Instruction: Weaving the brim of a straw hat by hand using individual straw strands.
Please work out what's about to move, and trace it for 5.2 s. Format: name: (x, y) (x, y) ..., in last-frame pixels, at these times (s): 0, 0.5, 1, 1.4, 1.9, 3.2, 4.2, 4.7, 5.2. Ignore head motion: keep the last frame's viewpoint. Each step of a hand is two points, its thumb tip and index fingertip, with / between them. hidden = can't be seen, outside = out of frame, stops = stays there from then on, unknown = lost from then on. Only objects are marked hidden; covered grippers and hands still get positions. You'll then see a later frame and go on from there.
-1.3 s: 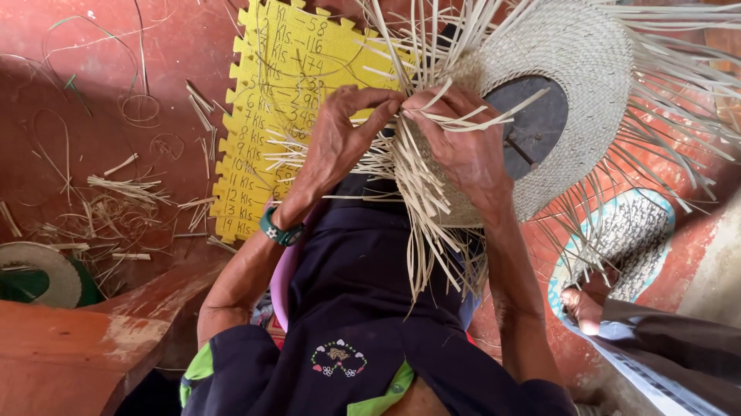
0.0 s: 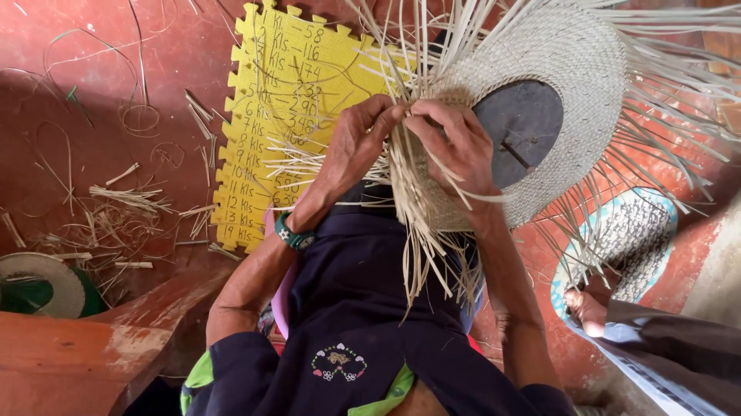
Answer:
left hand: (399, 110)/(403, 129) (400, 110)/(403, 125) (407, 114)/(409, 112) (411, 106)/(405, 121) (404, 113)/(417, 101) (414, 109)/(417, 104) (413, 104)/(409, 101) (423, 111)/(413, 98) (413, 122)/(395, 112)
right hand: (419, 123)/(402, 115) (416, 110)/(418, 103) (422, 114)/(430, 93) (427, 118)/(417, 111) (412, 100)/(421, 99) (429, 96)/(426, 87) (434, 131)/(429, 109) (422, 113)/(431, 100) (342, 182)/(335, 180)

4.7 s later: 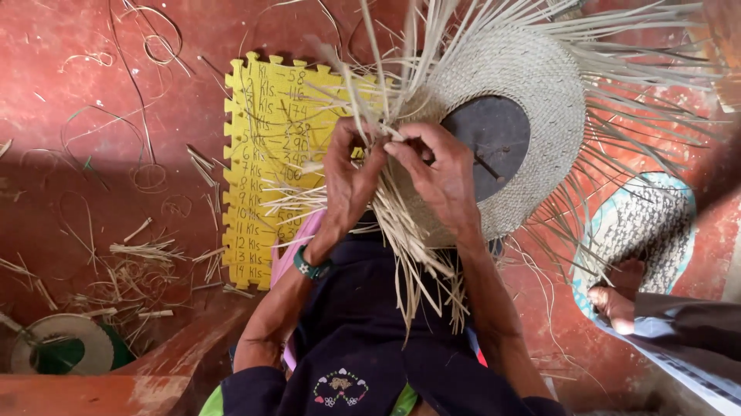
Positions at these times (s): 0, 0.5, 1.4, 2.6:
partly woven straw hat: (486, 139) (481, 147) (480, 144) (467, 164)
left hand: (387, 141)/(375, 131) (374, 155)/(360, 146) (359, 151)/(367, 161) (358, 166)/(366, 173)
right hand: (384, 144)/(390, 131) (316, 218)/(310, 217) (387, 138)/(379, 135) (375, 145)/(369, 145)

